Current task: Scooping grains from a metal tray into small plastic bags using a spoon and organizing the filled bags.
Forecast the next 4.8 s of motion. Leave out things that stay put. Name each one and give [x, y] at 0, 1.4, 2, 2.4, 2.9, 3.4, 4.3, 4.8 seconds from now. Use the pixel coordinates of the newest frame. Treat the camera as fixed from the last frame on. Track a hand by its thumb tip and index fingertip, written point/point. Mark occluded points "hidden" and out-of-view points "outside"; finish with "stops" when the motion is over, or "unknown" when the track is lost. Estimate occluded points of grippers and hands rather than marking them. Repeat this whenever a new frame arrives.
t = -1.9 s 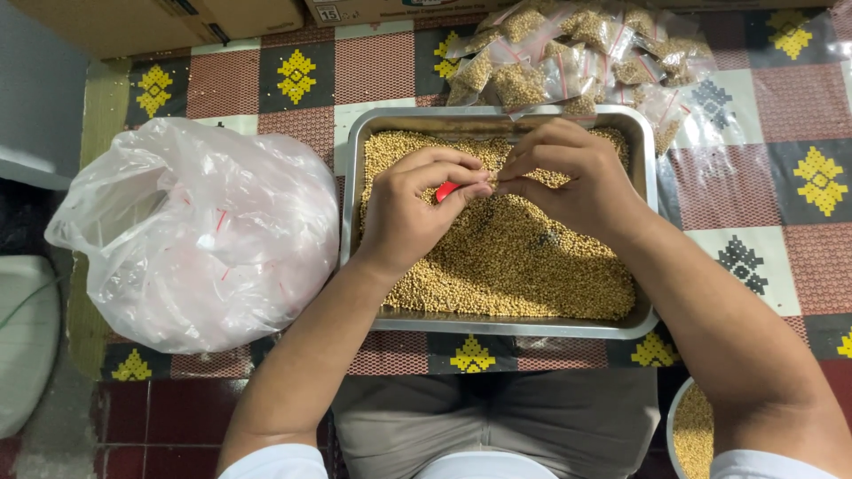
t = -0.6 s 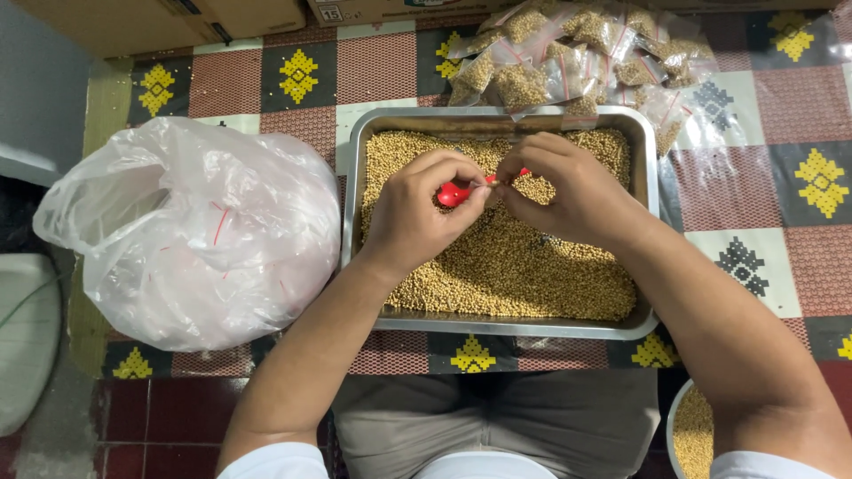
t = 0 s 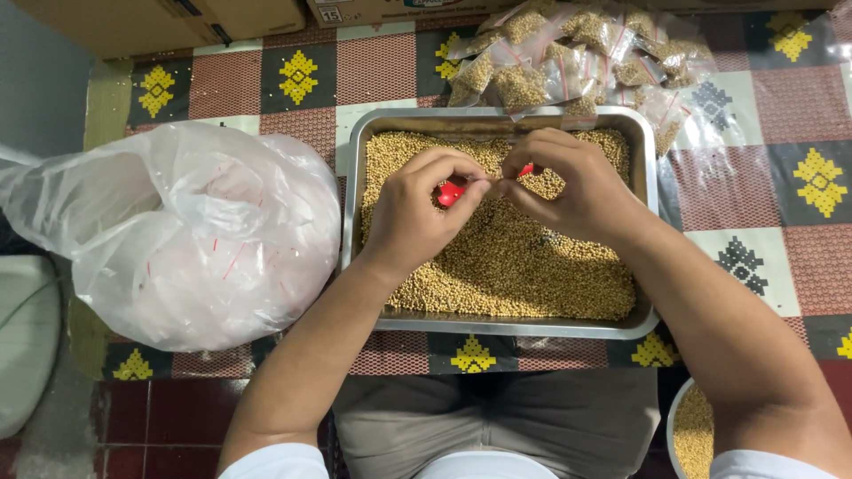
small zip bag of grains: [493, 189] [516, 166] [500, 183] [500, 186] [484, 198] [483, 200] [491, 192] [491, 194]
left hand: [487, 188]/[482, 181] [487, 188]/[477, 163] [487, 190]/[475, 174] [484, 191]/[473, 176] [483, 206]/[480, 199] [478, 211]/[470, 202] [477, 193]/[472, 190] [489, 196]/[486, 186]
right hand: [503, 195]/[505, 182] [521, 176]/[525, 168] [511, 184]/[515, 177] [510, 190]/[516, 179] [497, 206]/[497, 196] [498, 206]/[496, 195] [505, 193]/[501, 182] [513, 203]/[501, 191]

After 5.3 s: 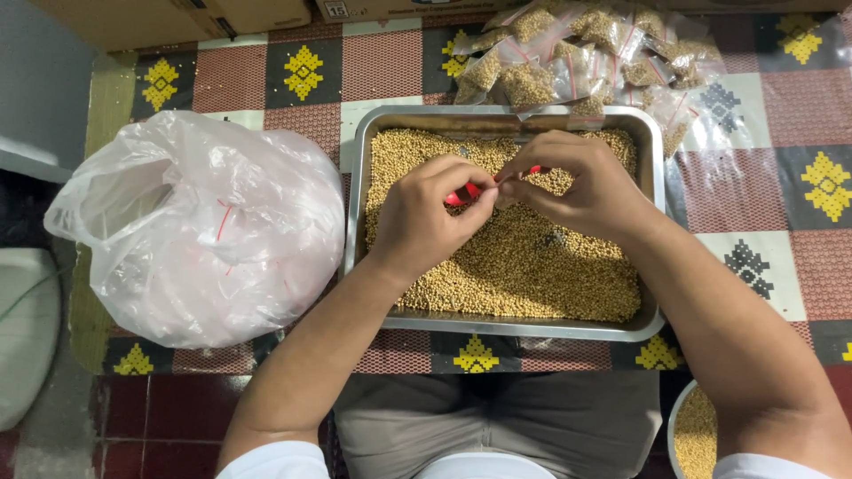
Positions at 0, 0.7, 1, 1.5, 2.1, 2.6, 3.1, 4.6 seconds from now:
small zip bag of grains: [498, 192] [490, 189] [533, 107] [577, 58] stops
small clear zip bag: hidden hidden hidden hidden hidden hidden [300, 264] [318, 300]
left hand: [496, 195]/[489, 191] [485, 189]/[479, 187] [488, 180]/[475, 140] [486, 182]/[479, 159] [374, 173]/[345, 198] [314, 222]/[255, 199] [264, 259]/[234, 228] [257, 238]/[240, 220]
right hand: [508, 195]/[503, 184] [506, 202]/[499, 186] [540, 142]/[532, 104] [565, 124]/[626, 36] [555, 132]/[562, 114] [554, 132]/[561, 119] [545, 134]/[549, 120] [542, 139]/[545, 123]

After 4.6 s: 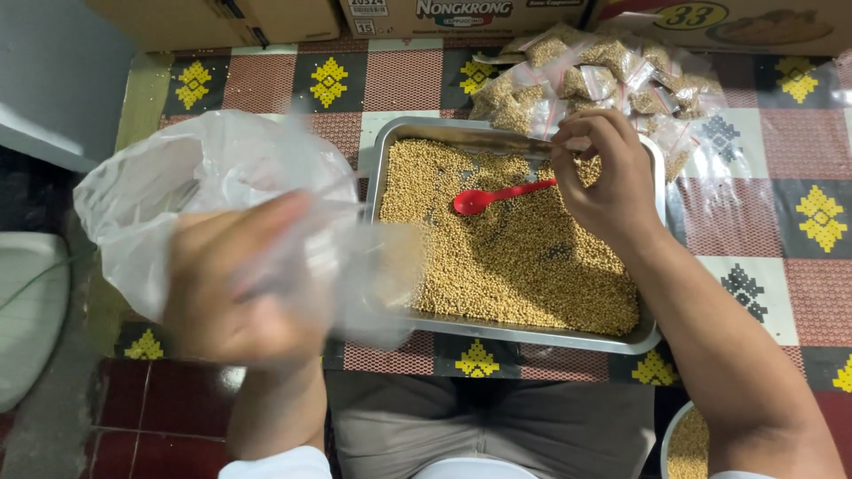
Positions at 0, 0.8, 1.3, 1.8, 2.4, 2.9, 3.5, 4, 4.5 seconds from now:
red plastic spoon: [506, 193] [506, 193] [516, 192] [518, 182] [533, 150] [538, 157] [551, 149] [532, 157] [541, 161]
small clear zip bag: [353, 279] [468, 158] [457, 170] [455, 191] [487, 185] [491, 184] [488, 190] [490, 189] [487, 176]
spare empty clear zip bags: [313, 186] [502, 146] [495, 140] [492, 134] [492, 122] stops
left hand: [304, 219]/[291, 202] [471, 178]/[462, 136] [450, 146]/[453, 122] [455, 134]/[452, 113] [498, 180]/[500, 167] [489, 176]/[493, 165] [502, 195]/[494, 184] [502, 193]/[492, 188] [506, 198]/[499, 155]
right hand: [556, 154]/[561, 140] [528, 198]/[527, 172] [538, 202]/[531, 183] [540, 190]/[537, 178] [519, 203]/[515, 167] [523, 198]/[526, 186] [525, 198]/[525, 172] [522, 193]/[527, 176] [528, 200]/[510, 182]

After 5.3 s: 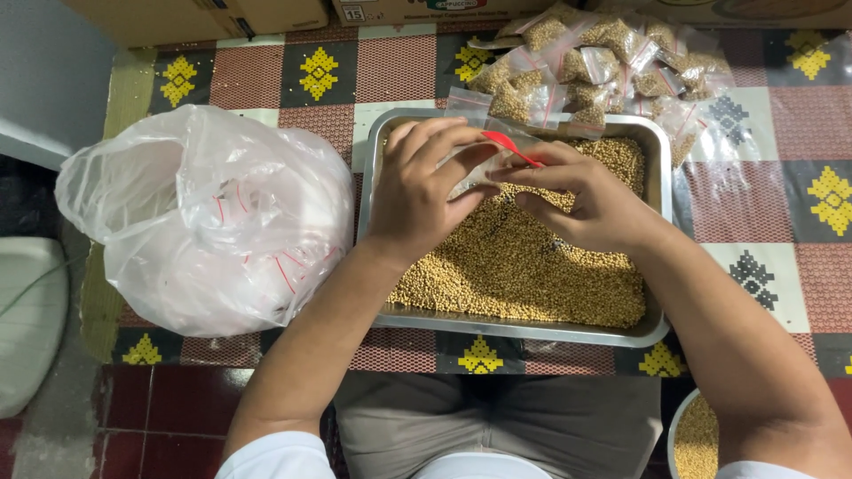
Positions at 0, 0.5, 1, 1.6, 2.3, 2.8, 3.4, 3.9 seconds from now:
red plastic spoon: [530, 160] [568, 106] [558, 157] [546, 167] [520, 210] [570, 137] [578, 149] [523, 186]
small clear zip bag: [477, 173] [462, 170] [453, 168] [453, 165] [456, 166] [460, 171] [465, 175] [462, 168]
left hand: [499, 194]/[491, 152] [489, 175]/[478, 145] [487, 166]/[465, 126] [484, 165]/[462, 125] [489, 174]/[474, 128] [483, 181]/[481, 146] [492, 195]/[483, 155] [489, 185]/[478, 145]
right hand: [520, 206]/[489, 181] [564, 145]/[541, 138] [549, 171]/[532, 159] [572, 124]/[548, 149] [531, 178]/[533, 205] [620, 96]/[588, 126] [617, 132]/[594, 139] [534, 164]/[525, 171]

